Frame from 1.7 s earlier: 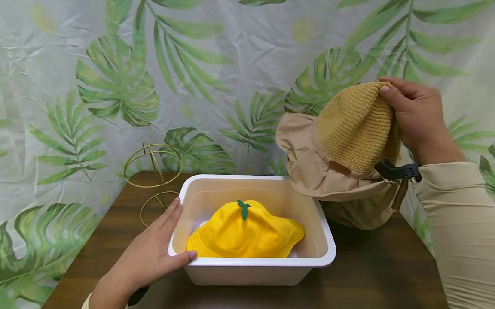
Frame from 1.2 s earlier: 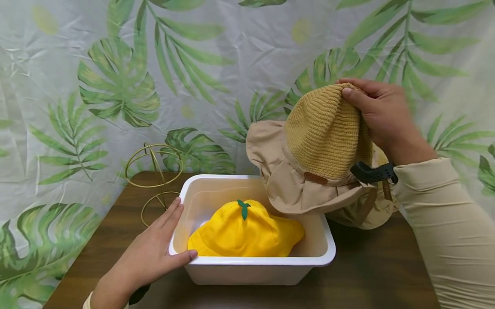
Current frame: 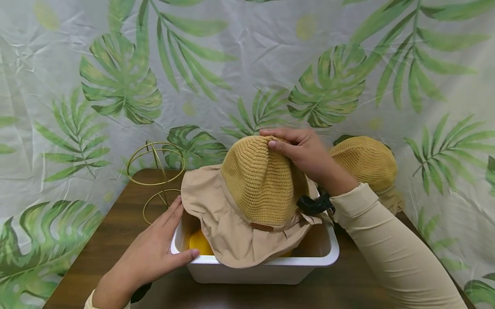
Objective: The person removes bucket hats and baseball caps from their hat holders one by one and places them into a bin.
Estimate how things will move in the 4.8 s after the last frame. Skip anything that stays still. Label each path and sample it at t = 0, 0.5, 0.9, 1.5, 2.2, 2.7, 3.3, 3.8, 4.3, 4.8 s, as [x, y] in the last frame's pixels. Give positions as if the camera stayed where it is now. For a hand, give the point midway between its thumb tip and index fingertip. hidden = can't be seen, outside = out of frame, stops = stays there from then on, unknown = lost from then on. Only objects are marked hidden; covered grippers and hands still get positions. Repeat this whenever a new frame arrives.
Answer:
right hand: [268, 137] [270, 162] [263, 187] [262, 216] [252, 220] [249, 220] [262, 184] [266, 175] [294, 150] [292, 164]

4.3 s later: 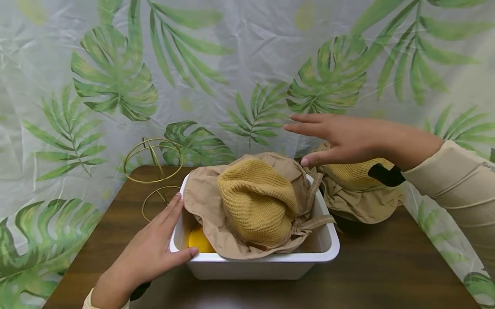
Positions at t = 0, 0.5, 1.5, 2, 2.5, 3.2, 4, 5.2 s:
yellow knit bucket hat with beige brim: [252, 206] [252, 206] [250, 207] [244, 209] [241, 211] [241, 214] [237, 214] [234, 215]
right hand: [294, 145] [292, 160] [270, 176] [253, 204] [251, 227] [253, 229] [245, 227] [238, 229]

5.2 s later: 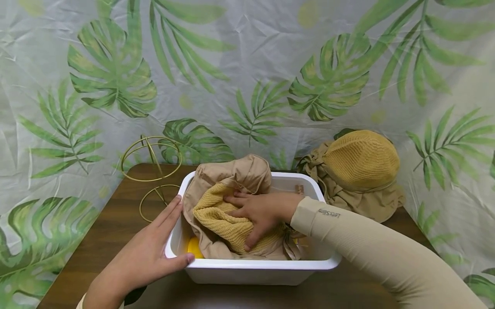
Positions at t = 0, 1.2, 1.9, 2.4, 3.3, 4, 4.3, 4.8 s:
yellow knit bucket hat with beige brim: [234, 215] [235, 219] [238, 220] [237, 222] [233, 224] [233, 234] stops
right hand: [238, 228] [235, 212] [237, 185] [238, 194] [233, 223] [225, 230] [225, 230] [230, 214]

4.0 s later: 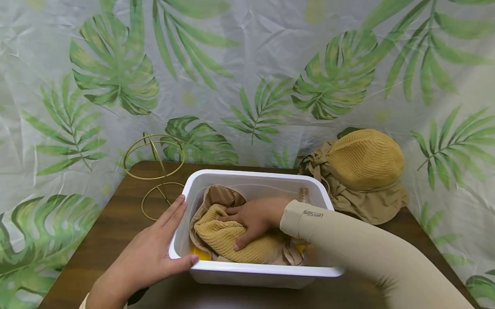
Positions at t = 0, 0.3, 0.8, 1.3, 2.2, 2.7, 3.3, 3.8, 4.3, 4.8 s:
right hand: [228, 229] [228, 229] [233, 213] [253, 191] [345, 141] [373, 136] stops

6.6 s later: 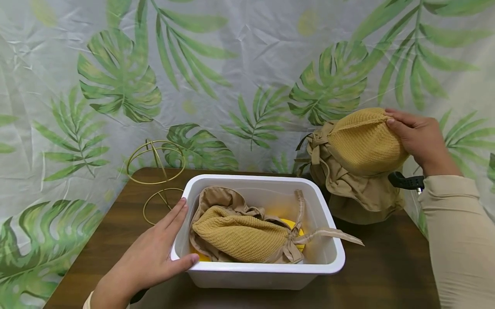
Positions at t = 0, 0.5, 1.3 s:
yellow knit bucket hat with khaki brim and bow: [360, 156] [353, 144] [327, 126]
right hand: [385, 117] [377, 104] [358, 86]

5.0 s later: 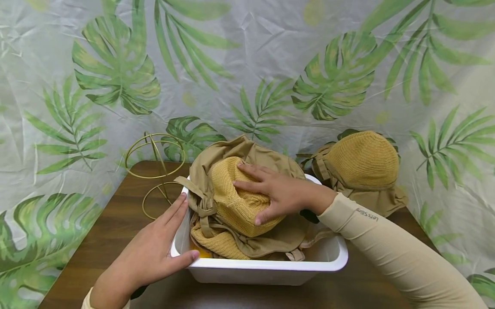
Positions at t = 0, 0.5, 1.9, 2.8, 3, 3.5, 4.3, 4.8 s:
yellow knit bucket hat with khaki brim and bow: [246, 197] [245, 198] [245, 211] [250, 210] [250, 210] [250, 211] [248, 212] [247, 212]
right hand: [247, 201] [245, 207] [243, 230] [251, 208] [250, 192] [234, 202] [227, 221] [223, 225]

